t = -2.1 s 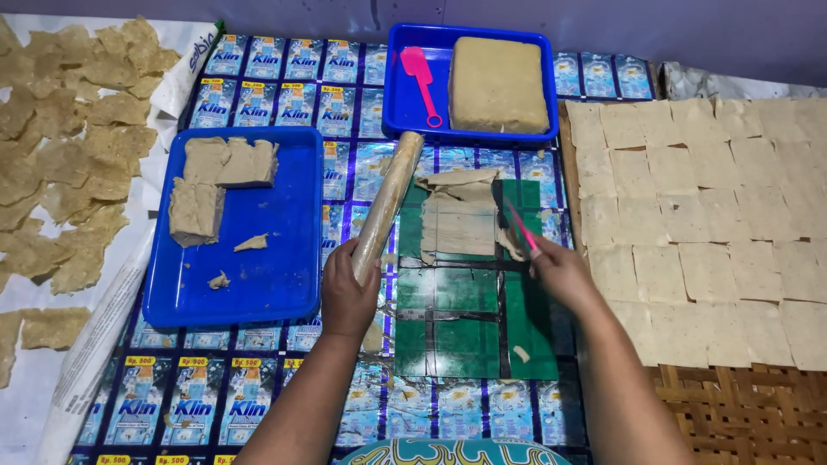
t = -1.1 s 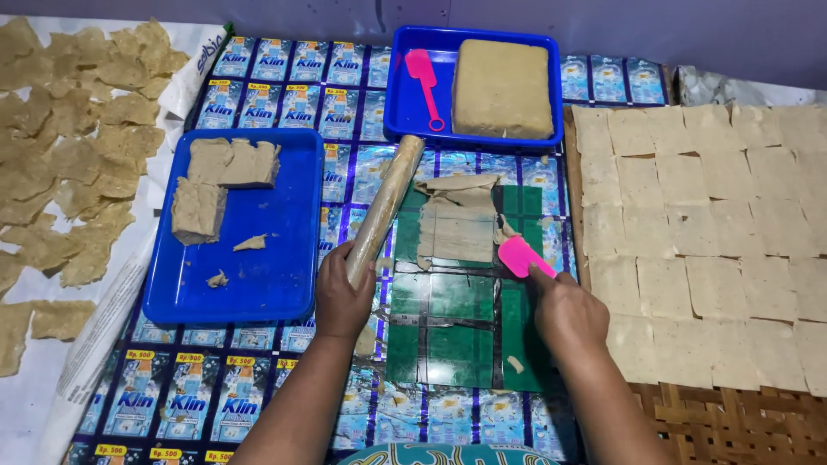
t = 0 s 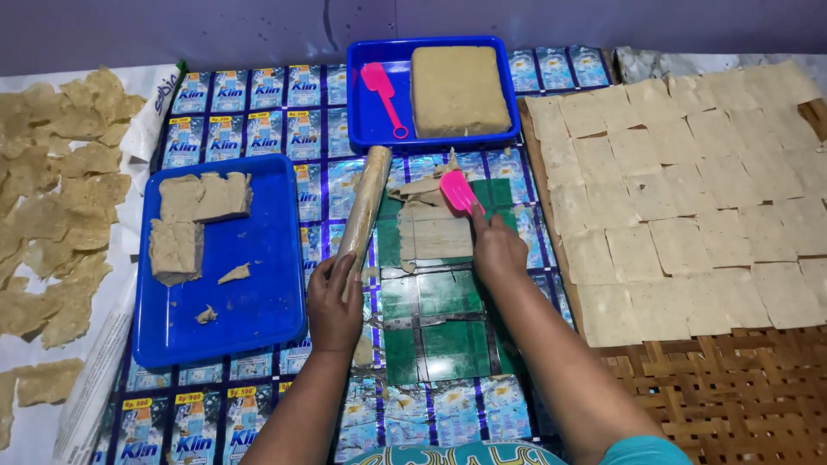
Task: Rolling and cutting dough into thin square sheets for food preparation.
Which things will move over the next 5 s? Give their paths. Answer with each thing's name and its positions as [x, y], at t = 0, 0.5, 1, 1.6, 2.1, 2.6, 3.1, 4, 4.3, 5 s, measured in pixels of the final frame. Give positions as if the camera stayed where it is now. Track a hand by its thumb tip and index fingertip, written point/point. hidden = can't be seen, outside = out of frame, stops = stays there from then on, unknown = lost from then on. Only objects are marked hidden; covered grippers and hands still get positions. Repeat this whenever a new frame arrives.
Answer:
pink plastic spatula: [470, 211] [497, 261] [491, 260] [460, 258] [472, 256] stops
thin square of dough: [442, 238] [442, 238] [442, 238] [437, 231] [436, 233] [433, 233] [521, 305] outside outside outside
left hand: [357, 278]/[354, 255] [358, 280]/[355, 258] [408, 263]/[405, 240] [404, 216]/[432, 227] [380, 210]/[425, 222] [372, 189]/[427, 214] [483, 249]/[512, 277] [669, 366]/[668, 370] [677, 369]/[677, 371] [684, 370]/[682, 376]
right hand: [485, 234]/[475, 206] [495, 272]/[496, 287] [487, 269]/[483, 283] [462, 274]/[468, 275] [479, 289]/[483, 271] [480, 259]/[457, 256] [581, 305]/[557, 302] outside outside outside

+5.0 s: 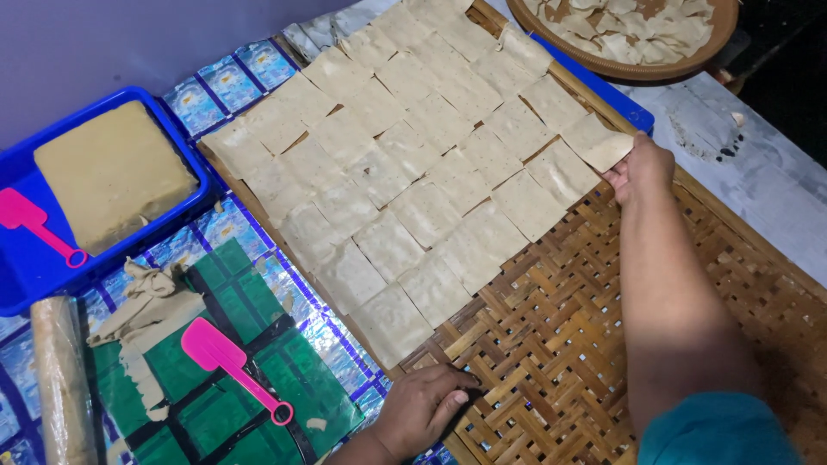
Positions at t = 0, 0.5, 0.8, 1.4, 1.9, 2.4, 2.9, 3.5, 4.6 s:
plastic-wrapped rolling pin: [65, 394] [65, 394] [65, 394] [62, 413] [78, 405] [93, 390] [96, 377] [181, 326] [189, 313]
pink plastic spatula: [235, 369] [235, 369] [235, 369] [225, 376] [222, 370] [145, 283] [181, 313] outside outside
thin square of dough: [598, 143] [592, 163] [592, 163] [592, 163] [592, 163] [592, 163] [592, 163] [592, 163] hidden
left hand: [465, 393]/[474, 389] [446, 391]/[467, 387] [339, 420]/[374, 410] outside outside/[91, 458] [100, 432]/[31, 429] [94, 430]/[26, 427] [134, 388]/[103, 353] [52, 323]/[84, 340]
right hand: [644, 135]/[627, 141] [619, 175]/[627, 168] [403, 301]/[401, 282] [235, 411]/[229, 388] [242, 388]/[236, 367] [180, 283]/[156, 279] [203, 307]/[195, 305] [149, 299]/[174, 283] [183, 274]/[215, 278]

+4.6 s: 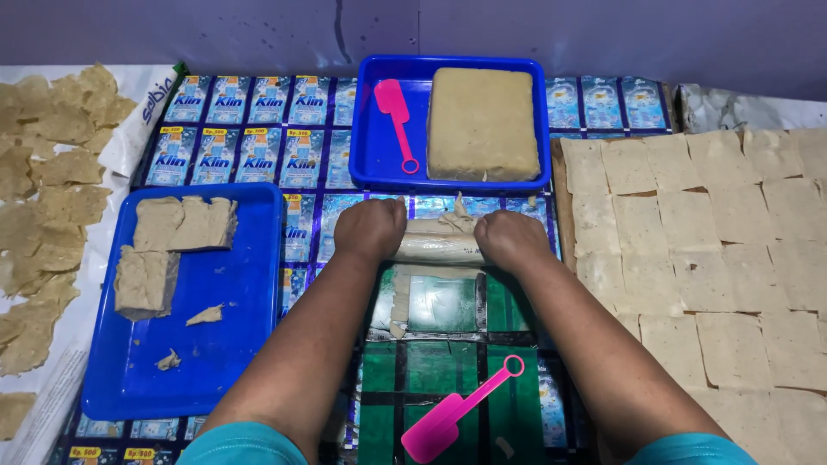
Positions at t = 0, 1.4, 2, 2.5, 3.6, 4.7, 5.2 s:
plastic-wrapped rolling pin: [439, 247] [431, 271] [428, 269] [426, 287] [430, 265] [436, 267] [428, 274]
narrow strip of dough trimming: [460, 214] [460, 214] [460, 214] [460, 214] [460, 222] [418, 308] [420, 308]
left hand: [403, 203]/[393, 223] [378, 241]/[373, 206] [378, 228]/[368, 193] [380, 268]/[372, 235] [378, 216]/[367, 188] stops
right hand: [482, 223]/[488, 238] [472, 236]/[483, 205] [469, 229]/[478, 191] [468, 270]/[484, 233] [465, 225]/[467, 216] [434, 303]/[431, 293] [478, 281]/[465, 252]

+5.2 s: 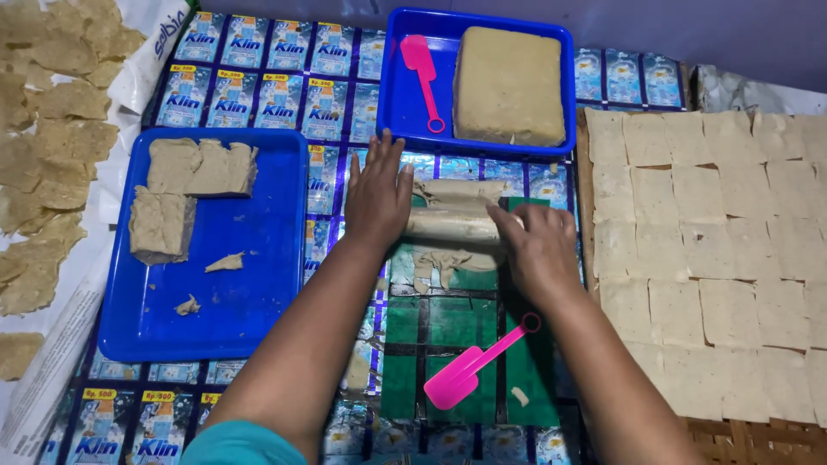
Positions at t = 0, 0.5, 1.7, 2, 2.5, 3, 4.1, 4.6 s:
plastic-wrapped rolling pin: [456, 229] [460, 247] [457, 247] [455, 269] [458, 235] [458, 222] [455, 290] [455, 295]
left hand: [409, 167]/[401, 143] [419, 208]/[412, 178] [418, 210]/[406, 178] [413, 257]/[403, 220] [419, 184]/[403, 150] [416, 173]/[399, 138] [420, 262]/[410, 233] [408, 300]/[416, 273]
right hand: [501, 240]/[490, 211] [485, 243]/[513, 206] [486, 235]/[515, 197] [487, 289]/[514, 246] [491, 205]/[513, 173] [490, 189]/[505, 152] [490, 269]/[502, 238] [501, 316]/[495, 277]

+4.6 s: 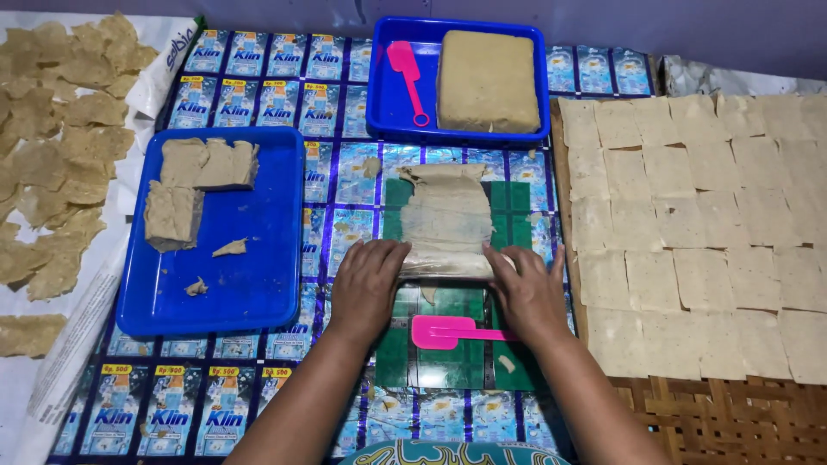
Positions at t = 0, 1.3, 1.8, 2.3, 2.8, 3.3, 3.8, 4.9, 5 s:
plastic-wrapped rolling pin: [447, 265] [450, 232] [357, 193] [353, 198] stops
pink plastic spatula: [470, 333] [463, 325] [475, 283] [561, 211] [549, 200] [516, 197] [473, 197] [510, 243] [499, 241]
left hand: [402, 269]/[409, 244] [416, 251]/[408, 214] [357, 251]/[325, 227] [346, 253]/[333, 233] stops
right hand: [492, 286]/[485, 247] [451, 304]/[466, 288] [472, 291]/[474, 279] [537, 216]/[537, 180] [518, 204]/[521, 204] [479, 204]/[484, 205] [434, 208]/[441, 207] [475, 248]/[478, 253] [464, 248]/[467, 253]

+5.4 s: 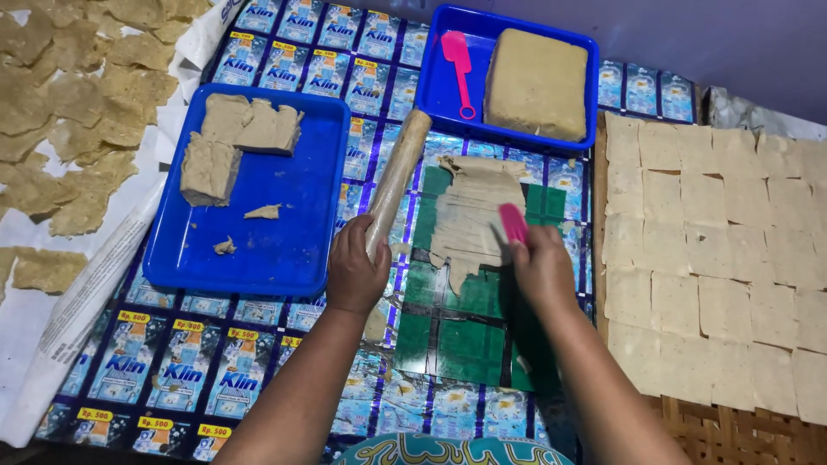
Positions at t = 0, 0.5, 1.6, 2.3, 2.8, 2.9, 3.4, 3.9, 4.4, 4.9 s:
pink plastic spatula: [519, 242] [517, 311] [460, 312] [454, 265] [508, 299] [512, 312] [477, 307] [485, 309] [532, 300] [555, 263]
crumpled dough scrap: hidden hidden hidden hidden [460, 274] [460, 274] [460, 274] [443, 264] [417, 261] [417, 261]
right hand: [514, 247]/[523, 246] [514, 289]/[522, 296] [456, 289]/[463, 290] [454, 241]/[463, 241] [511, 293]/[503, 303] [514, 307]/[507, 315] [476, 308]/[477, 309] [483, 309]/[485, 311] [533, 319]/[526, 287] [556, 265]/[536, 258]

